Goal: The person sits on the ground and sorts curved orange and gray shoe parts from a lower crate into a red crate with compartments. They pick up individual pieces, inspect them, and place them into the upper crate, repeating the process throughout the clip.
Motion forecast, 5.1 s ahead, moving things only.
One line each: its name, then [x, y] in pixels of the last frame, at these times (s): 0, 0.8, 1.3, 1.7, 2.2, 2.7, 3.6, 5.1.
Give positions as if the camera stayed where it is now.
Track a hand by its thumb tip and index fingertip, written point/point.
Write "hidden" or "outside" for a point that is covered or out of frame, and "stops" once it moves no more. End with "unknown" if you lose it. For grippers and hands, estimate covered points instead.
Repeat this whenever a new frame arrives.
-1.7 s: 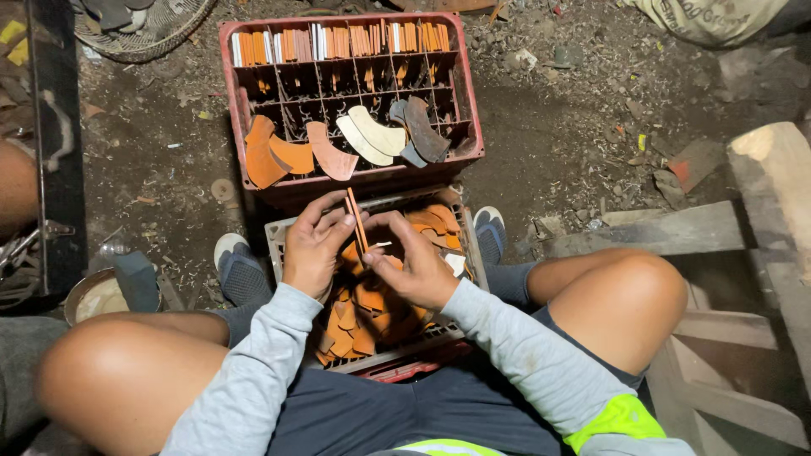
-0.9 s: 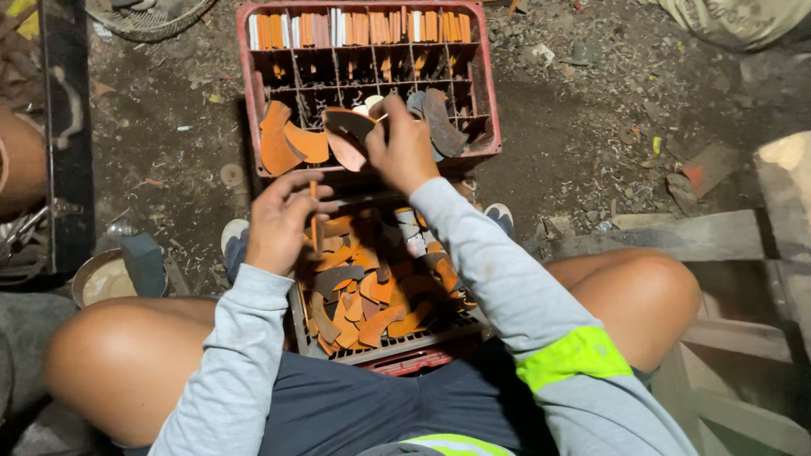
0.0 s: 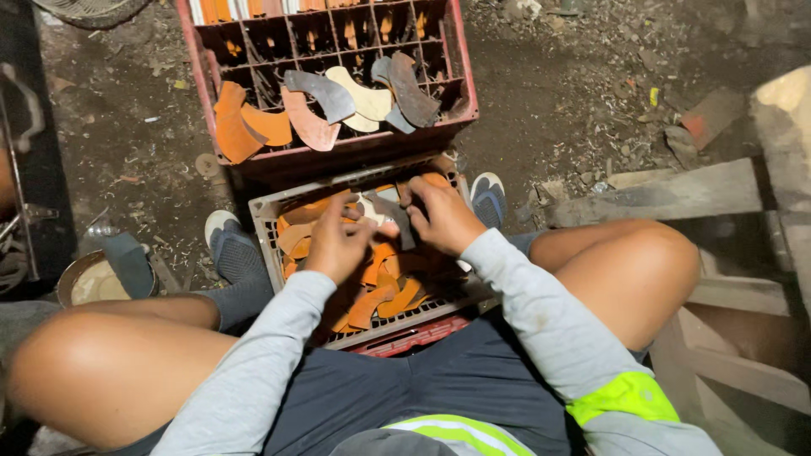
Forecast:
tan curved shoe part: hidden hidden hidden hidden [340, 212] [377, 209] [350, 222] [370, 186]
orange-brown curved shoe part: hidden hidden hidden hidden [382, 210] [402, 210] [355, 220] [374, 186]
left hand: [372, 226]/[356, 200] [329, 251]/[326, 219] [344, 249]/[349, 222] [335, 264]/[338, 234] [316, 217]/[314, 215] [358, 225]/[356, 216] [331, 201]/[338, 178] [339, 202]/[339, 180]
right hand: [412, 210]/[412, 199] [367, 282]/[380, 255] [400, 278]/[408, 264] [360, 246]/[377, 217] [389, 208]/[391, 202] [407, 195]/[407, 209] [363, 263]/[374, 228] [381, 225]/[391, 201]

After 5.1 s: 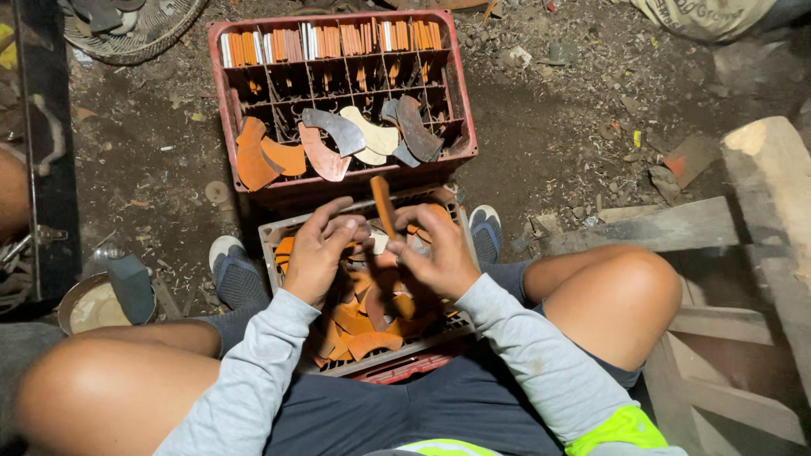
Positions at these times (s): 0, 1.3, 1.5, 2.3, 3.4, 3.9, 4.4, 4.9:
tan curved shoe part: [383, 208] [472, 19] [456, 21] [442, 16] hidden hidden hidden hidden
orange-brown curved shoe part: [387, 208] [475, 19] [458, 21] [444, 16] hidden hidden hidden hidden
reddish-brown curved shoe part: hidden hidden hidden hidden [348, 262] [422, 228] hidden hidden
left hand: [351, 222]/[352, 201] [393, 238]/[395, 237] [398, 239]/[398, 237] [374, 219]/[372, 211] [332, 255]/[335, 243] [356, 252]/[356, 246] [368, 245]/[371, 218] [371, 264]/[370, 243]
right hand: [392, 245]/[402, 222] [483, 24]/[498, 17] [466, 22]/[480, 13] [450, 11]/outside [451, 254]/[455, 229] [426, 237]/[425, 217] [445, 296]/[443, 279] [418, 283]/[422, 260]

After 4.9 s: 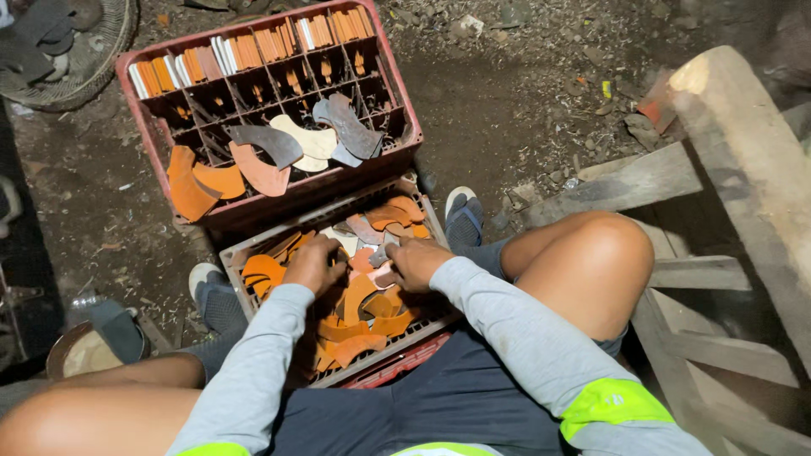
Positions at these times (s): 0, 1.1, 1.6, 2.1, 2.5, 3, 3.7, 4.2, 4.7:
brown and orange pair of curved shoe parts: hidden [327, 250] [326, 256] [319, 259] [320, 257] [323, 257] [335, 246] [387, 123] [383, 115]
left hand: [345, 267]/[341, 247] [304, 240]/[315, 237] [298, 238]/[305, 220] [288, 230]/[300, 223] [288, 232]/[300, 221] [294, 234]/[308, 221] [299, 235]/[305, 214] [290, 232]/[298, 217] [315, 244]/[318, 232]
right hand: [392, 279]/[394, 255] [334, 272]/[315, 258] [329, 289]/[330, 238] [334, 292]/[333, 259] [351, 253]/[337, 257] [341, 291]/[347, 271] [362, 256]/[358, 251] [395, 165]/[405, 143] [396, 141]/[397, 116]

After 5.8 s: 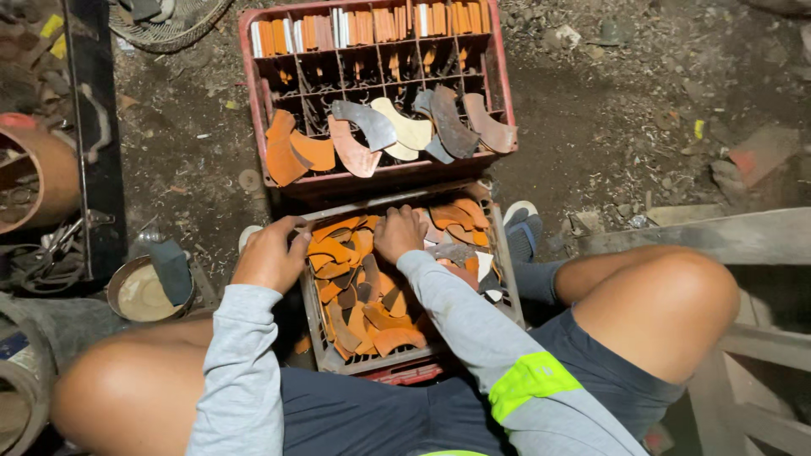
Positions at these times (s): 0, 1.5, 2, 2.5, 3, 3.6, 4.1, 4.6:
orange pair of curved shoe parts: hidden hidden hidden hidden hidden [469, 224] [395, 241] [330, 233]
left hand: [306, 236]/[303, 224] [333, 276]/[339, 265] [341, 269]/[338, 245] [374, 276]/[385, 245] [418, 269]/[413, 259] [370, 272]/[368, 265] [391, 231]/[393, 216] [324, 214]/[320, 194]
right hand: [379, 224]/[390, 219] [362, 259]/[370, 238] [455, 269]/[457, 254] [465, 279]/[466, 258] [439, 276]/[435, 246] [493, 240]/[502, 220] [397, 267]/[409, 241] [426, 299]/[409, 267]

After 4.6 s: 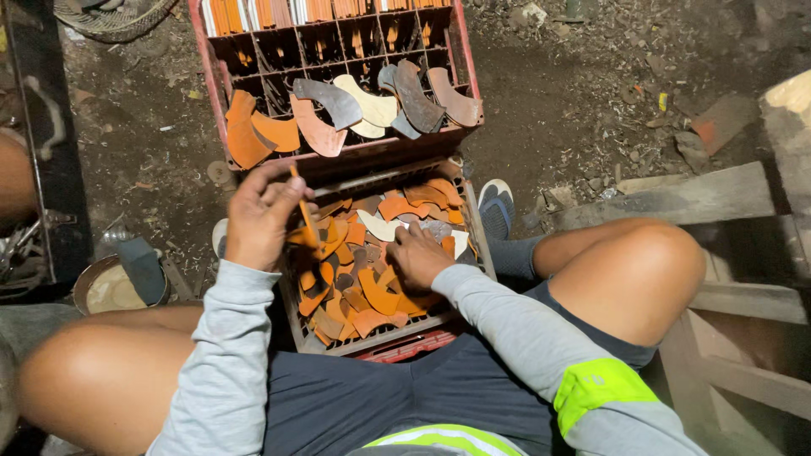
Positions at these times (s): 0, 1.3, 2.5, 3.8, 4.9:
orange pair of curved shoe parts: [304, 209] [360, 229] [457, 99] stops
left hand: [296, 188]/[292, 170] [344, 198]/[351, 188] [361, 222]/[357, 211] [378, 256]/[378, 244] [392, 282]/[394, 269]
right hand: [408, 274]/[390, 244] [369, 265]/[382, 247] [495, 117]/[506, 90] [432, 253]/[426, 233] [441, 236]/[444, 229]

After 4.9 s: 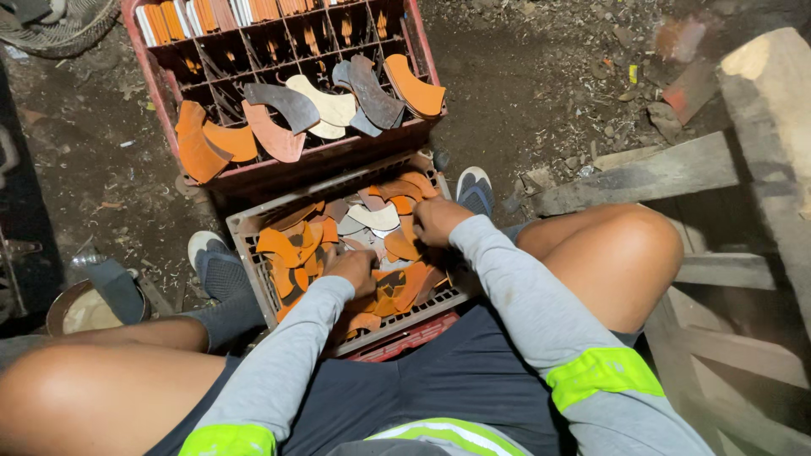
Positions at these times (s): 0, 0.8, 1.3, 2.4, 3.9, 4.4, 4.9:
orange curved shoe part: hidden [357, 246] [323, 230] [331, 221] [338, 214] [344, 212] [350, 216]
orange curved shoe part with brown back: hidden [364, 206] [371, 180] [336, 219] [342, 214] [347, 209] [353, 211]
left hand: [372, 279]/[374, 265] [356, 241]/[352, 217] [320, 201]/[343, 202] [312, 197]/[323, 179] [303, 196]/[316, 190] [313, 195]/[323, 185] [317, 200]/[324, 195]
right hand: [417, 228]/[420, 221] [380, 193]/[382, 202] [395, 183]/[392, 178] [344, 258]/[356, 237] [363, 226]/[363, 207] [351, 226]/[358, 210] [351, 227]/[359, 210]

